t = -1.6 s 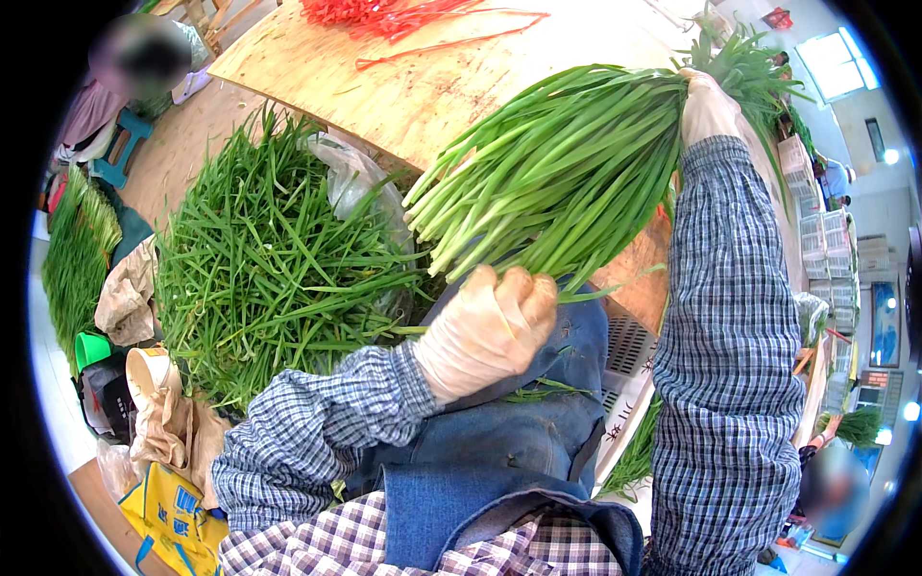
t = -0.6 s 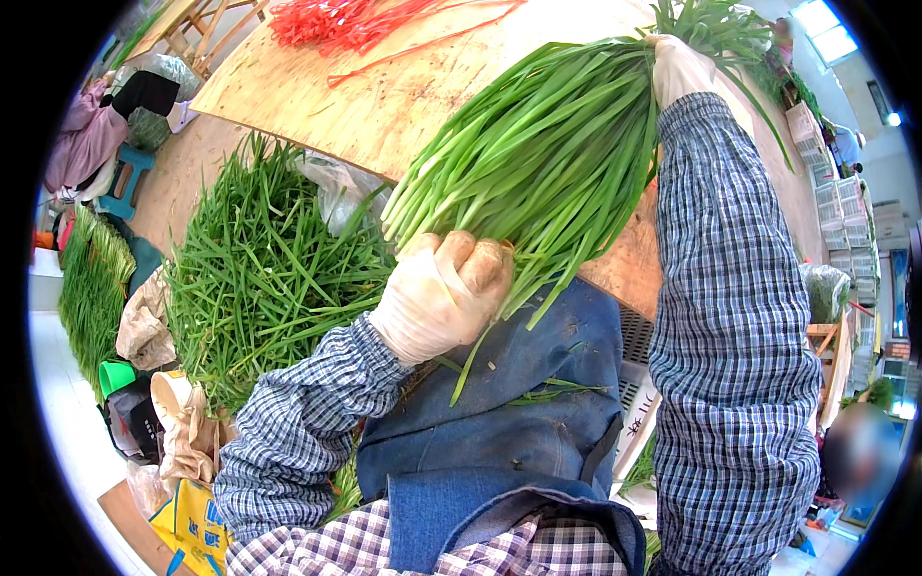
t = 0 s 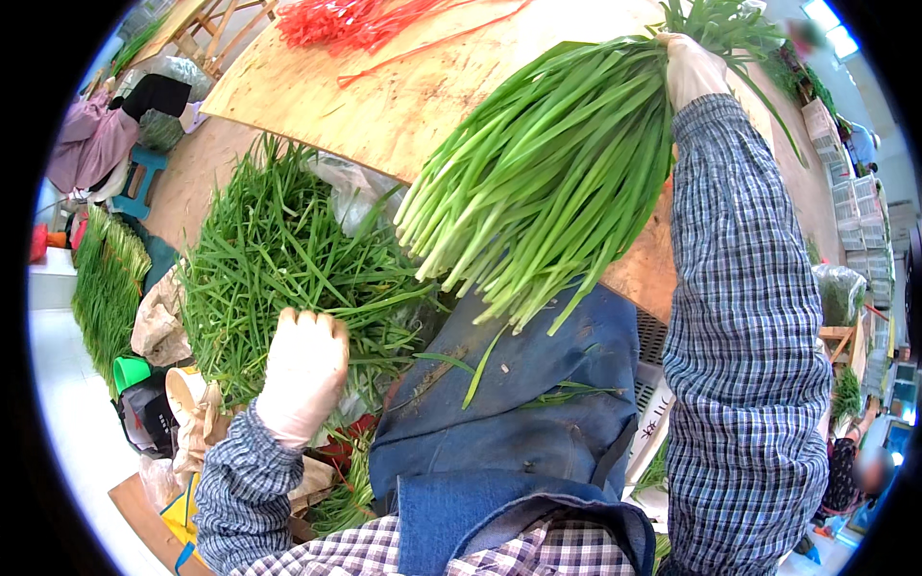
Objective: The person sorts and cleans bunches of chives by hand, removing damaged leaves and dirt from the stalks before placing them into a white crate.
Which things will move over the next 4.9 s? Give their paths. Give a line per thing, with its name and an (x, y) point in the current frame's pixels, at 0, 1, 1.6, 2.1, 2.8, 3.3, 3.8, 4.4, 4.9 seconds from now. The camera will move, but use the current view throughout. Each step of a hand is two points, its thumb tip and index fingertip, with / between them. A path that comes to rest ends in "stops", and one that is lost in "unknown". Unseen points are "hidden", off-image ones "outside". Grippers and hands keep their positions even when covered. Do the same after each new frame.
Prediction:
large bunch of green chives: (558, 156) (567, 161) (542, 169) (542, 133) stops
left hand: (347, 352)/(363, 327) (457, 243)/(477, 228) (263, 375)/(267, 344) (450, 219)/(433, 145) (533, 304)/(573, 230) (518, 247)/(550, 200) (464, 267)/(478, 246) (493, 297)/(531, 257) (540, 289)/(542, 268)
right hand: (666, 48)/(662, 38) (672, 55)/(658, 40) (586, 33)/(591, 30) outside (580, 185)/(580, 106) (569, 177)/(560, 118) (544, 167)/(528, 123) (548, 177)/(533, 130) (543, 182)/(530, 137)

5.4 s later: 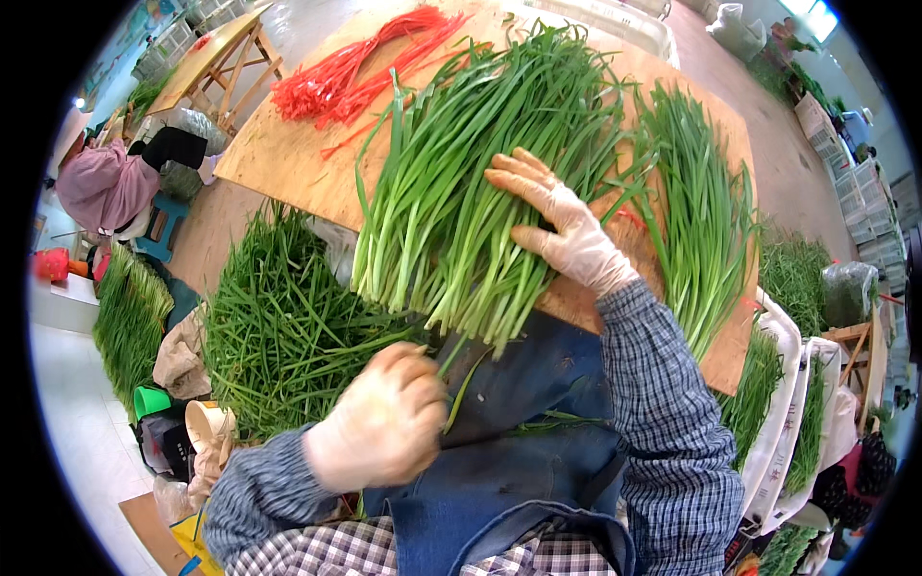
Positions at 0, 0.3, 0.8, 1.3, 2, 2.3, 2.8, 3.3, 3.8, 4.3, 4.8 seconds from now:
left hand: (415, 431)/(430, 412) (320, 438)/(324, 425) (501, 303)/(507, 275) (313, 428)/(325, 412) (440, 290)/(456, 256) (441, 336)/(444, 321) (337, 375)/(342, 348) (449, 290)/(469, 257) (389, 403)/(389, 392) (441, 317)/(459, 288) (467, 264)/(461, 259)
right hand: (517, 237)/(492, 175) (541, 230)/(504, 167) (518, 218)/(493, 168) (500, 219)/(500, 161) (479, 210)/(512, 138) (480, 229)/(503, 150) (481, 224)/(508, 145) (502, 230)/(513, 151) (492, 231)/(513, 154) (513, 232)/(525, 153) (512, 233)/(526, 155)

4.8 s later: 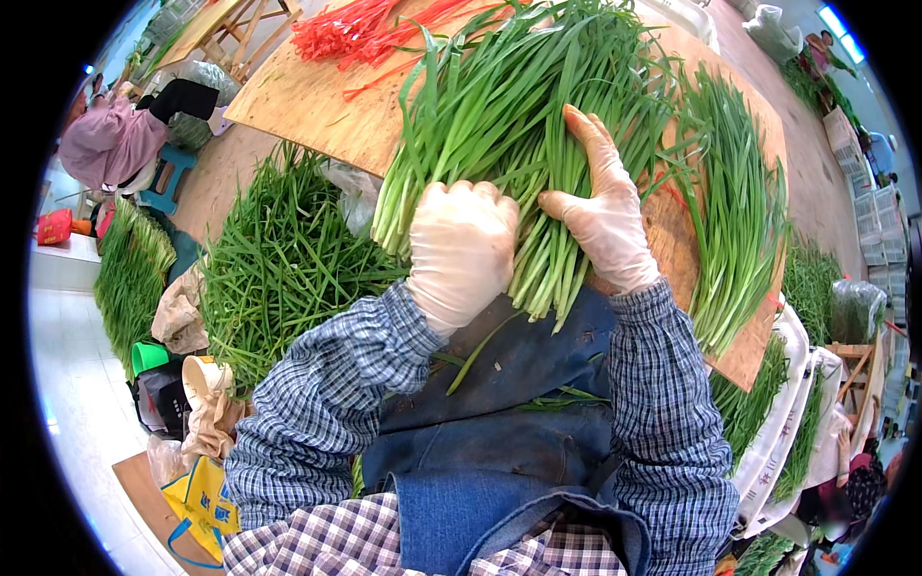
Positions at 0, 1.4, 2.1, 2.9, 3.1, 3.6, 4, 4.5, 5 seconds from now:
small sprig of chive stalks: hidden (534, 161) (542, 171) (512, 211) (432, 246) (309, 221) (294, 211) (351, 157) (263, 201)
left hand: (501, 222)/(496, 216) (485, 203)/(478, 208) (526, 213)/(514, 202) (482, 266)/(486, 261) (384, 323)/(403, 310) (296, 429)/(297, 388) (286, 302)/(313, 279) (343, 302)/(369, 266) (253, 318)/(277, 300)
right hand: (552, 195)/(573, 115) (574, 186)/(609, 126) (538, 232)/(525, 234) (446, 325)/(443, 333) (441, 328)/(437, 315) (181, 305)/(203, 256) (352, 200)/(374, 223) (281, 210)/(301, 215) (235, 243)/(269, 240)

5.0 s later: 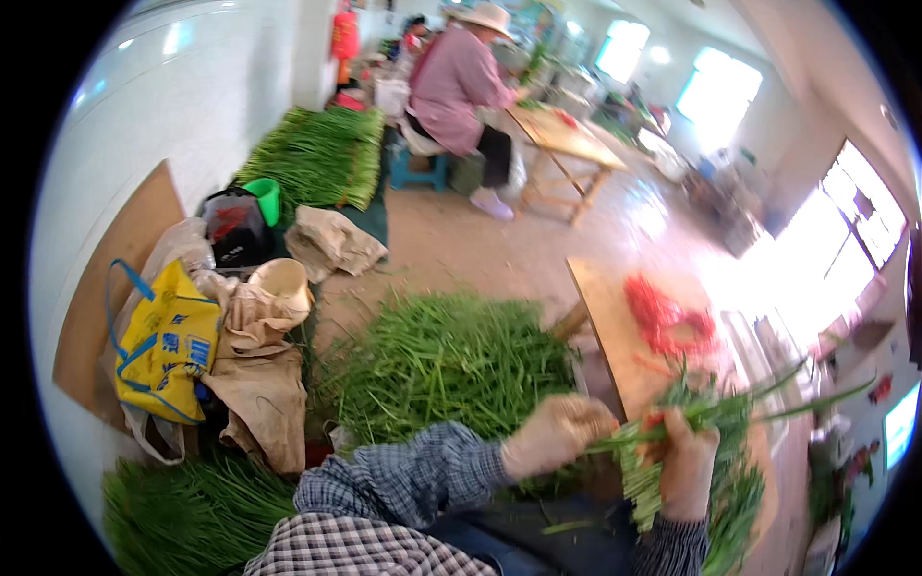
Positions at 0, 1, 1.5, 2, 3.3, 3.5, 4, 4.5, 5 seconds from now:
small sprig of chive stalks: (699, 418) (693, 445) (668, 462) (674, 468) (683, 467) (684, 467) (701, 481) (696, 470) (698, 472)
left hand: (612, 422)/(614, 425) (592, 459)/(597, 448) (602, 472)/(592, 481) (556, 431)/(549, 437) (583, 476)/(594, 471) (585, 474)/(594, 471) (526, 422)/(535, 420) (590, 472)/(605, 451) (597, 480)/(598, 482)
right hand: (674, 410)/(662, 415) (681, 442)/(667, 435) (671, 445)/(660, 448) (694, 453)/(686, 451) (700, 454)/(693, 452) (702, 453)/(694, 452) (735, 464)/(728, 459) (716, 457)/(707, 453) (711, 457)/(702, 454)

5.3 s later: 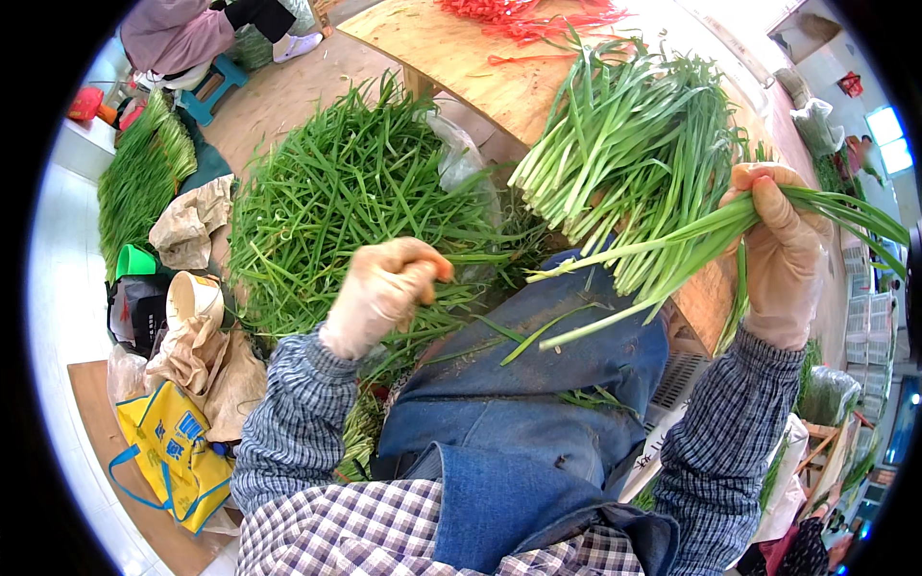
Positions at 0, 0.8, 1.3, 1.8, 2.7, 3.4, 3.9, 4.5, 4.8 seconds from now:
large bunch of green chives: (634, 156) (634, 156) (634, 156) (634, 156) (652, 158) (655, 164) (665, 168) stops
small sprig of chive stalks: (720, 223) (702, 200) (715, 220) hidden hidden hidden hidden hidden hidden
left hand: (436, 266)/(448, 271) (266, 315)/(266, 306) (555, 259)/(577, 246) (625, 217)/(634, 193) (620, 158)/(609, 106) (634, 109)/(602, 69) (686, 179)/(664, 162) (688, 155)/(679, 160) (690, 143)/(682, 149)
right hand: (770, 179)/(746, 169) (733, 146)/(719, 145) (723, 182)/(714, 178) (653, 180)/(719, 155) (683, 206)/(725, 195) (691, 209)/(726, 201) (701, 223)/(728, 220) (699, 224)/(728, 220) (729, 221)/(763, 215)

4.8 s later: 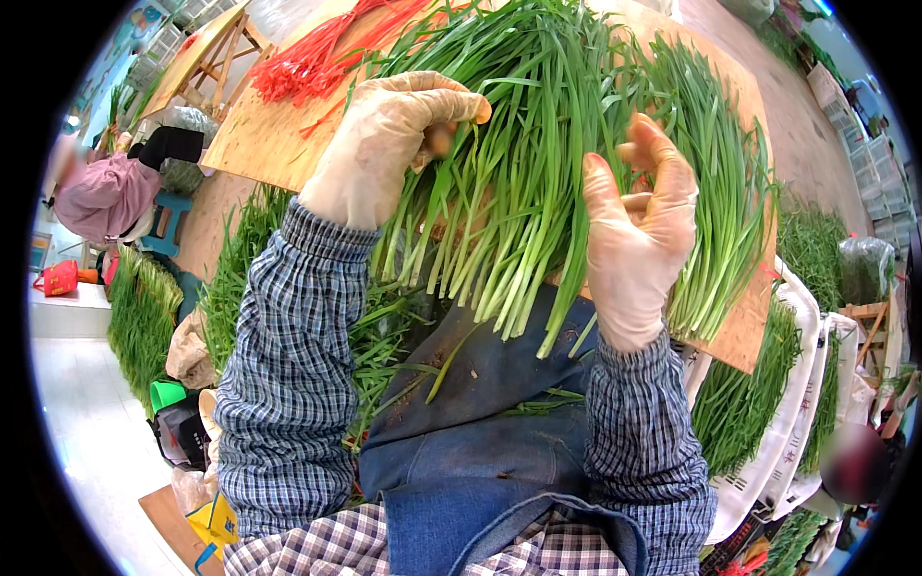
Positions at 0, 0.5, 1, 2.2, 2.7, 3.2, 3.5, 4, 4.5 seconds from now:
wilted chive leaf: hidden hidden hidden hidden (544, 107) (255, 361) hidden hidden hidden
left hand: (471, 102)/(476, 113) (475, 123)/(490, 123) (461, 284)/(476, 254) (532, 140)/(512, 136) (514, 99)/(517, 124) (132, 364)/(147, 354) (204, 360)/(205, 342) (408, 227)/(409, 206) (474, 217)/(466, 188)
right hand: (588, 160)/(641, 123) (513, 160)/(505, 159) (464, 305)/(454, 293) (586, 187)/(630, 153) (611, 191)/(643, 171) (607, 187)/(633, 164) (606, 129)/(623, 92) (556, 148)/(547, 131) (560, 167)/(542, 155)

